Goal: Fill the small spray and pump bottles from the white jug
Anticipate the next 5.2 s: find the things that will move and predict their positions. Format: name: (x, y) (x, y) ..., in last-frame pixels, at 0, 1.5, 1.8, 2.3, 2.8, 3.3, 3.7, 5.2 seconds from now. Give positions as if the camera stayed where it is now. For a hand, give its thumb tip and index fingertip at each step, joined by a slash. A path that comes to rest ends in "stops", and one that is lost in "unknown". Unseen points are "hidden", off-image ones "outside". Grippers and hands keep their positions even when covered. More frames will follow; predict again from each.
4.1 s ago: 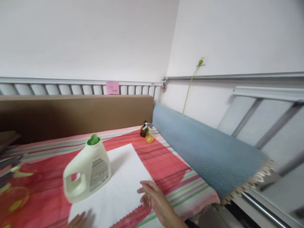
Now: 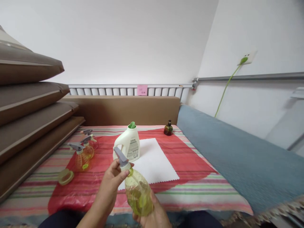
white detergent jug with green spout: (129, 144) (128, 144) (130, 143) (132, 145) (134, 146) (135, 146) (135, 146) (129, 142)
clear yellow spray bottle: (138, 193) (156, 130) (155, 128) (164, 128) (162, 127) (164, 126) (164, 124) (151, 165)
grey and white trigger spray head with tube: (122, 158) (111, 142) (117, 140) (120, 139) (124, 138) (125, 137) (125, 136) (112, 139)
left hand: (129, 169)/(128, 161) (114, 139)/(119, 138) (118, 137)/(124, 136) unknown
right hand: (150, 190)/(137, 188) (162, 125)/(158, 127) (162, 123)/(158, 124) (171, 122)/(168, 122) (168, 120)/(167, 121) (167, 120)/(169, 120) (165, 120)/(168, 116) (162, 160)/(158, 160)

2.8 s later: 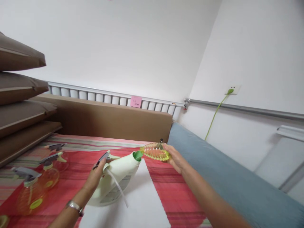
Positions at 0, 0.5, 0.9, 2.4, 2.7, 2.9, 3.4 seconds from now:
white detergent jug with green spout: (115, 179) (117, 178) (117, 178) (110, 170) stops
clear yellow spray bottle: (155, 152) (157, 151) (157, 148) (136, 207) (127, 212) (123, 217) (106, 226)
grey and white trigger spray head with tube: (104, 161) (106, 160) (106, 159) (88, 162) (66, 164) (60, 168) (72, 196)
left hand: (107, 158)/(111, 158) (107, 157)/(112, 158) (108, 157)/(112, 157) (90, 159)/(97, 158) (70, 165)/(71, 161) (66, 168)/(66, 165) (75, 194)/(94, 192)
right hand: (163, 145)/(161, 145) (162, 144)/(163, 143) (160, 144)/(163, 138) (150, 201)/(145, 197) (142, 207)/(140, 202) (140, 212)/(137, 204) (125, 221)/(126, 209)

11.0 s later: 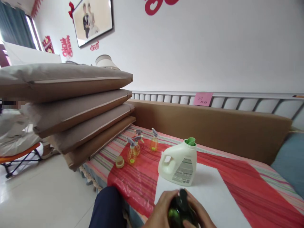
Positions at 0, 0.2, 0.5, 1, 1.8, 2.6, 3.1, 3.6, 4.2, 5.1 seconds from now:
white detergent jug with green spout: (181, 164) (181, 164) (181, 164) (181, 164) (181, 164) (181, 164) (181, 164) (183, 163) (195, 169) (195, 168)
dark green pump bottle: (182, 214) (180, 217) outside (185, 224) (176, 226) outside outside outside (278, 176) (269, 166)
black pump head with tube: (183, 195) (169, 183) (176, 185) (170, 179) (156, 173) (150, 167) (155, 152) (166, 152) (179, 155) (181, 154)
left hand: outside/(179, 191) outside/(177, 190) (173, 198)/(179, 187) (175, 194)/(173, 180) (166, 185)/(161, 173) (161, 173)/(156, 166) (164, 158)/(161, 151) (169, 157)/(168, 154) (179, 158)/(181, 153) (180, 157)/(182, 153)

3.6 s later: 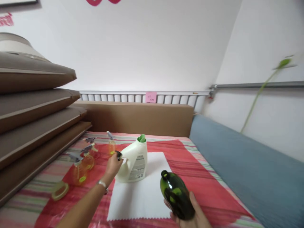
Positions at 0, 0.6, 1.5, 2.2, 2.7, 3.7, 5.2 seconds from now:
white detergent jug with green spout: (133, 161) (143, 162) (143, 162) (144, 161) (144, 162) (137, 162) (130, 163)
dark green pump bottle: (177, 195) (184, 149) (180, 143) (177, 138) (167, 135) (154, 133) (112, 212)
black pump head with tube: (119, 155) (131, 153) (133, 152) (133, 152) (133, 152) (121, 156) (79, 193)
left hand: (122, 159)/(122, 156) (131, 157)/(133, 151) (132, 156)/(134, 151) (132, 156)/(135, 152) (132, 156)/(135, 152) (122, 161)/(122, 157) (85, 180)/(96, 172)
right hand: (187, 190)/(175, 190) (189, 143)/(186, 143) (181, 138)/(185, 135) (174, 135)/(182, 128) (165, 139)/(168, 122) (151, 129)/(160, 122) (119, 206)/(129, 189)

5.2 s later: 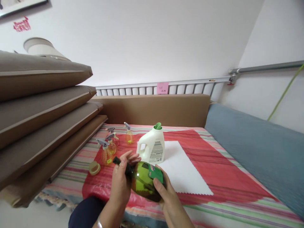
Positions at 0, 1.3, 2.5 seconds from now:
dark green pump bottle: (147, 181) (143, 197) (138, 199)
black pump head with tube: (122, 165) (109, 170) (112, 170)
left hand: (125, 155)/(130, 151) (120, 160)/(124, 165) (122, 162)/(126, 170)
right hand: (155, 175)/(157, 166) (165, 199)/(146, 179) (157, 191)/(133, 193)

